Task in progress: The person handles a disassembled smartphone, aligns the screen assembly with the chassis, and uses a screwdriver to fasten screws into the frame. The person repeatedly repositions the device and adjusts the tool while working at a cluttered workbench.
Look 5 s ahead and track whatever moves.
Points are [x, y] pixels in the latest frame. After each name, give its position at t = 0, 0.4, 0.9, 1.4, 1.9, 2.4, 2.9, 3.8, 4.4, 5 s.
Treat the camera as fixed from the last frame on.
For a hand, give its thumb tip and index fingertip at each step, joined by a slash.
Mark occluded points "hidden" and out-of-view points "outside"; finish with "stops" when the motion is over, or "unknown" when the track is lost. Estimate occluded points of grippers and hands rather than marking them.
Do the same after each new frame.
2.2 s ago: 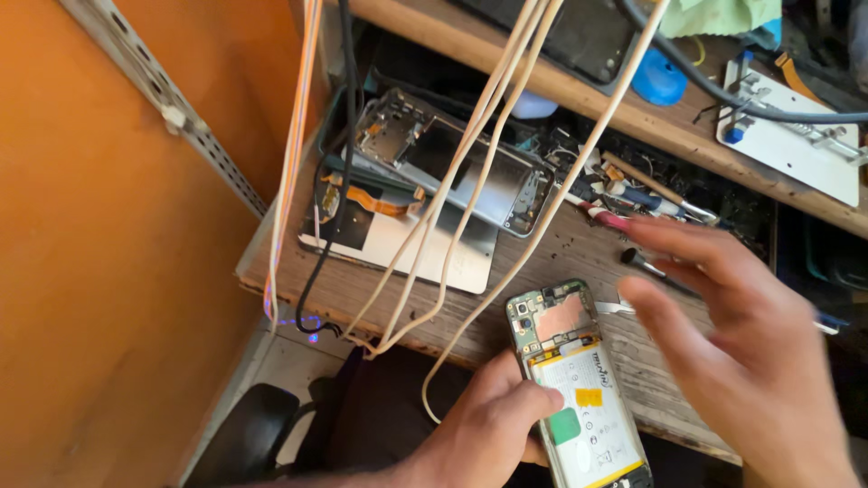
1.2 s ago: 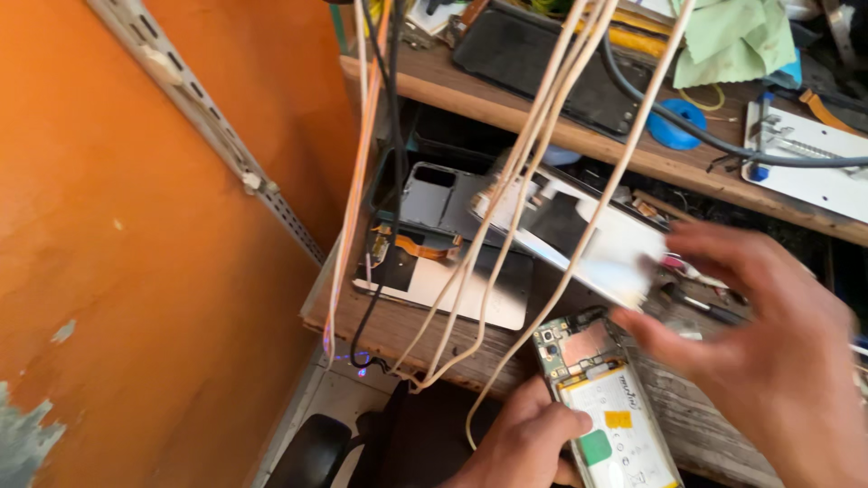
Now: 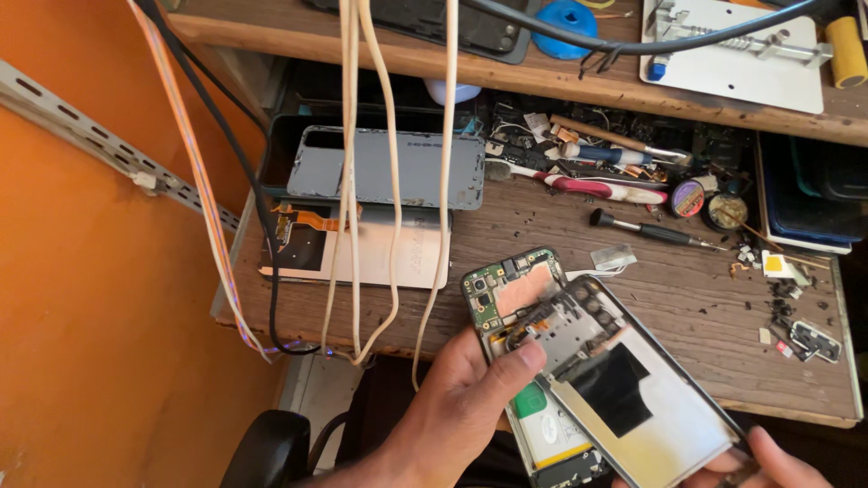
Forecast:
smartphone body with screen and exposed battery: [532, 380] [543, 359] [559, 356] [614, 325] [605, 316] [612, 296] [596, 294] [596, 296] [598, 318] [591, 313]
phone chassis frame with silver plate: [617, 386] [717, 374] [597, 330] [613, 318] [610, 318] [620, 297] [604, 294] [602, 296] [606, 318] [599, 313]
left hand: [532, 350]/[541, 302] [480, 322]/[539, 303] [474, 304]/[551, 271] [515, 278]/[601, 274] [570, 306]/[606, 299] [576, 301]/[613, 301] [564, 298]/[601, 288] [558, 298]/[591, 293] [576, 334]/[591, 330] [571, 323]/[589, 321]
right hand: [757, 410]/[683, 400] [754, 405]/[680, 378] [642, 436]/[648, 345] [607, 429]/[627, 345] [628, 411]/[693, 311] [623, 424]/[640, 334] [645, 386]/[642, 342] [765, 361]/[799, 316] [676, 369]/[667, 340] [673, 367]/[665, 334]

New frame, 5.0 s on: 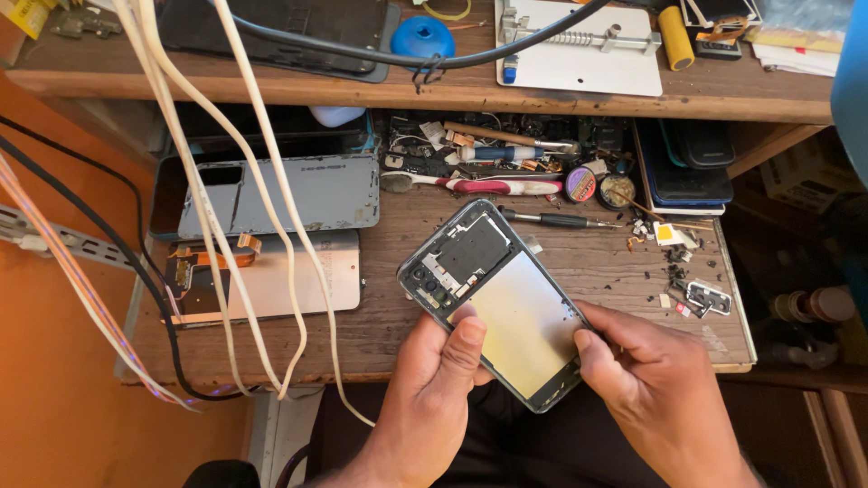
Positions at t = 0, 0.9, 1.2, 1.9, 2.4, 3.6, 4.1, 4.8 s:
smartphone body with screen and exposed battery: [499, 305] [500, 308] [498, 309] [497, 309] [500, 310] outside outside outside
phone chassis frame with silver plate: [499, 305] [500, 308] [498, 309] [497, 309] [500, 310] outside outside outside
left hand: [469, 321]/[497, 314] [471, 323]/[501, 313] [470, 321]/[499, 312] [465, 319]/[499, 302] [466, 320]/[496, 309] outside outside outside
right hand: [582, 341]/[574, 311] [582, 335]/[566, 310] [577, 345]/[572, 310] [586, 345]/[578, 308] [584, 344]/[595, 314] outside outside outside

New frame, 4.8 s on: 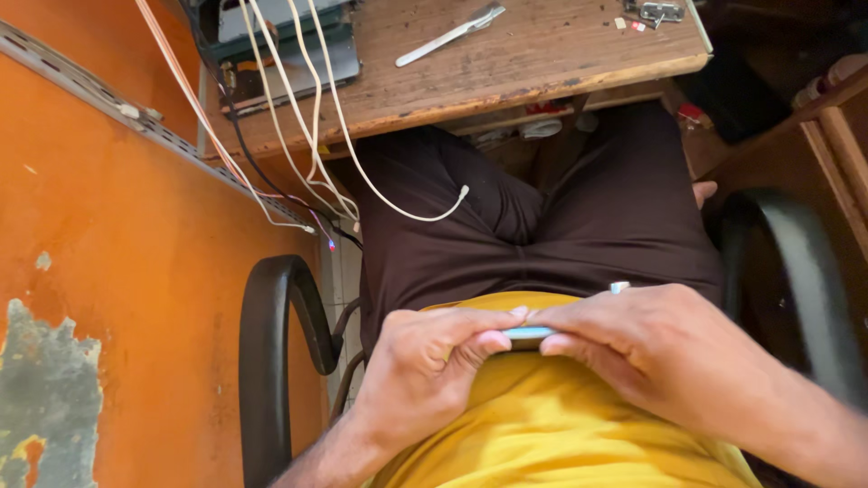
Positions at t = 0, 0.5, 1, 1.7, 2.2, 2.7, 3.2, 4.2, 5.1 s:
smartphone body with screen and exposed battery: [526, 335] [564, 341] [593, 339] [596, 342] [640, 345] [642, 346] [628, 344] [547, 347] [562, 332]
phone chassis frame with silver plate: [526, 336] [564, 342] [593, 341] [596, 345] [638, 356] [643, 370] [632, 372] [546, 353] [561, 337]
left hand: [505, 338]/[516, 314] [534, 355]/[535, 331] [564, 349]/[556, 331] [561, 350]/[558, 335] [573, 348]/[590, 313] [604, 379]/[615, 340] [588, 383]/[597, 344] [540, 363]/[541, 336] [507, 352]/[513, 326]
right hand: [566, 361]/[544, 325] [601, 368]/[592, 324] [639, 357]/[634, 324] [652, 365]/[645, 327] [690, 364]/[693, 326] [649, 395]/[665, 357] [634, 392]/[654, 349] [577, 362]/[591, 337] [642, 335]/[643, 307]

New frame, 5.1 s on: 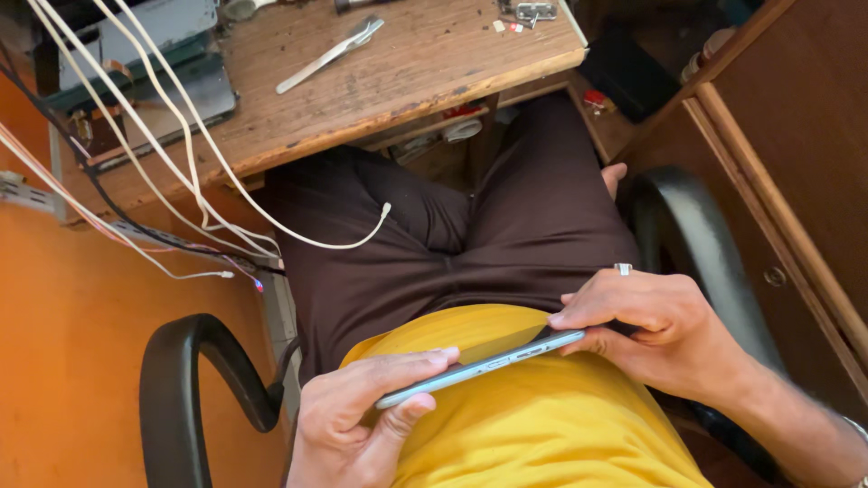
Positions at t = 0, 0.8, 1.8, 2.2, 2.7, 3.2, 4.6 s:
smartphone body with screen and exposed battery: [486, 361] [537, 391] [514, 380] [519, 415] [444, 256] [431, 257] [536, 130]
phone chassis frame with silver plate: [486, 366] [549, 419] [518, 397] [519, 423] [444, 256] [431, 257] [536, 130]
left hand: [430, 397]/[435, 365] [481, 400]/[493, 367] [491, 406]/[474, 379] [464, 412]/[458, 389] [347, 270]/[391, 232] [343, 270]/[384, 228] [332, 258]/[389, 265]
right hand: [565, 344]/[560, 317] [572, 433]/[571, 385] [546, 419]/[539, 371] [564, 479]/[487, 312] [474, 294]/[485, 205] [461, 300]/[460, 210] [520, 193]/[595, 90]

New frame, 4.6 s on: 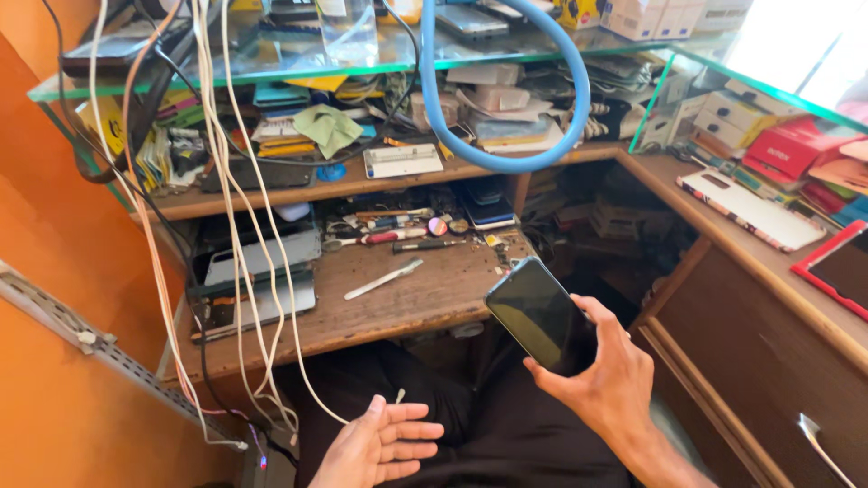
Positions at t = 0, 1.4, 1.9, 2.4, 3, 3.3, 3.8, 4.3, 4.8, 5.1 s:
smartphone body with screen and exposed battery: [541, 317] [539, 313] [524, 423] [540, 427] [538, 466] [539, 470] [532, 467] [538, 455] [543, 460] [533, 458]
phone chassis frame with silver plate: [541, 317] [539, 313] [524, 423] [540, 427] [539, 464] [539, 467] [533, 459] [539, 453] [543, 457] [533, 455]
left hand: [377, 398]/[419, 413] [382, 399]/[424, 411] outside/[500, 369] [546, 430]/[539, 371] [537, 486]/[526, 446] [542, 484]/[529, 453] [505, 460]/[486, 438] [509, 467]/[500, 413] [508, 473]/[502, 440] [479, 466]/[464, 438]
right hand: [530, 361]/[579, 296] [527, 358]/[578, 290] [509, 452]/[560, 372] [501, 452]/[567, 379] [554, 486]/[552, 441] [557, 476]/[555, 449] outside/[553, 404] [557, 475]/[561, 435] [557, 479]/[564, 439] [551, 478]/[558, 445]

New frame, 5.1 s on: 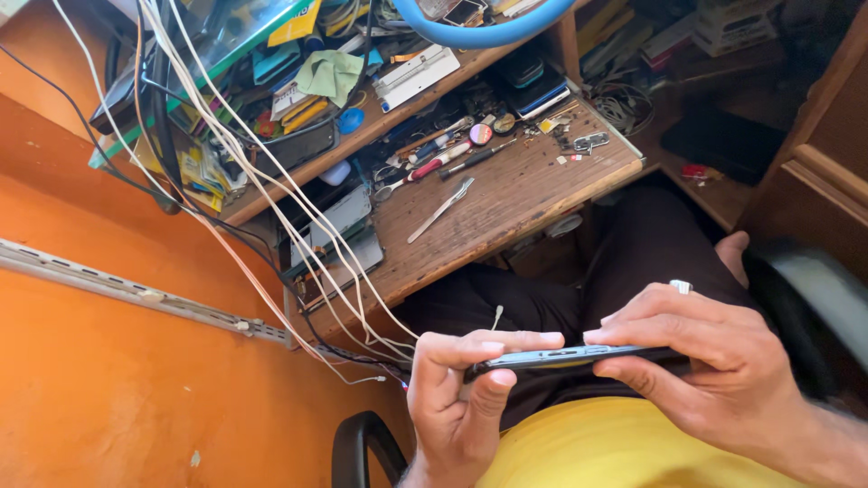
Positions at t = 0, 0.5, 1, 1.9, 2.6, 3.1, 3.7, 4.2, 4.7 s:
smartphone body with screen and exposed battery: [570, 358] [554, 353] [516, 310] [512, 285] [506, 277] [500, 271] stops
phone chassis frame with silver plate: [570, 355] [554, 346] [516, 309] [512, 285] [506, 277] [500, 271] stops
black precision screwdriver: [475, 157] [475, 157] [475, 157] [475, 157] [475, 157] [465, 167] [430, 202] [443, 196] [463, 228]
silver tweezers: [439, 211] [439, 211] [439, 211] [444, 213] [472, 186] [485, 184] stops
left hand: [502, 375]/[490, 351] [457, 361]/[443, 347] [413, 319]/[413, 296] [470, 279]/[520, 253] [469, 283]/[513, 253] [470, 265]/[515, 251] [479, 269]/[518, 258] [482, 272]/[517, 260] [487, 277]/[515, 264]
right hand: [601, 373]/[602, 340] [596, 372]/[587, 322] [589, 328]/[594, 298] [475, 195]/[462, 185] [476, 182]/[467, 176] [475, 170]/[464, 160] [429, 204]/[418, 201] [438, 213]/[435, 193] [463, 235]/[450, 231]

